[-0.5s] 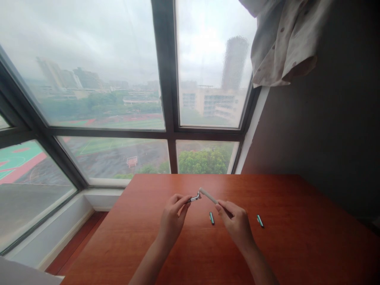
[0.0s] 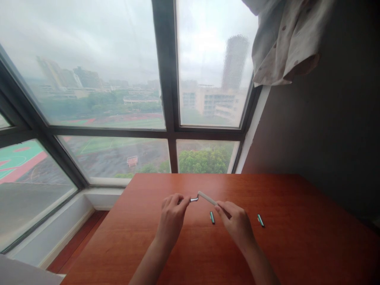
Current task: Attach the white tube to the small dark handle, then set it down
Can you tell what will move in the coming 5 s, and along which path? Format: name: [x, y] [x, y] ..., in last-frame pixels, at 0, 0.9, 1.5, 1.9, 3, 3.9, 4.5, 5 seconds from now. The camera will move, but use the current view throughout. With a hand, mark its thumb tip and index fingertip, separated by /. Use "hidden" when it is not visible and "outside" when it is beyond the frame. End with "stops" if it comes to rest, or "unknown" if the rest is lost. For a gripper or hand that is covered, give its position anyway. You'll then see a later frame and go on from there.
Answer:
white toothbrush: [216, 205] [218, 203] [218, 204] [217, 204] [216, 205] [214, 204] [216, 204] [244, 209]
right hand: [218, 207]/[214, 206] [219, 205]/[216, 205] [218, 204]/[214, 205] [218, 205]/[214, 206] [217, 206]/[213, 206] [214, 205]/[210, 205] [215, 204]/[212, 203] [244, 209]/[245, 215]

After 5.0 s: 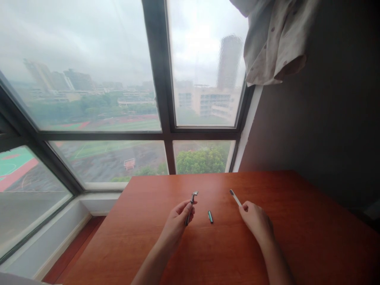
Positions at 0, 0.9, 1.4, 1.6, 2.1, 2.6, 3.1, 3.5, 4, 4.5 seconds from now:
dark and silver razor handle: [191, 207] [191, 205] [192, 204] [193, 203] [205, 208] stops
white toothbrush: [241, 207] [245, 217] stops
black and teal razor cartridge: [211, 217] [211, 217] [212, 216] [212, 213] [215, 203] stops
left hand: [193, 204]/[196, 202] [193, 205]/[196, 202] [194, 206]/[196, 204] [194, 206]/[197, 203] [205, 214]/[208, 209] [207, 215]/[210, 214] stops
right hand: [242, 207]/[243, 213] [219, 216]/[215, 206] [217, 223]/[213, 221] [215, 218]/[213, 215] [220, 208]/[215, 197] [220, 210]/[215, 198] stops

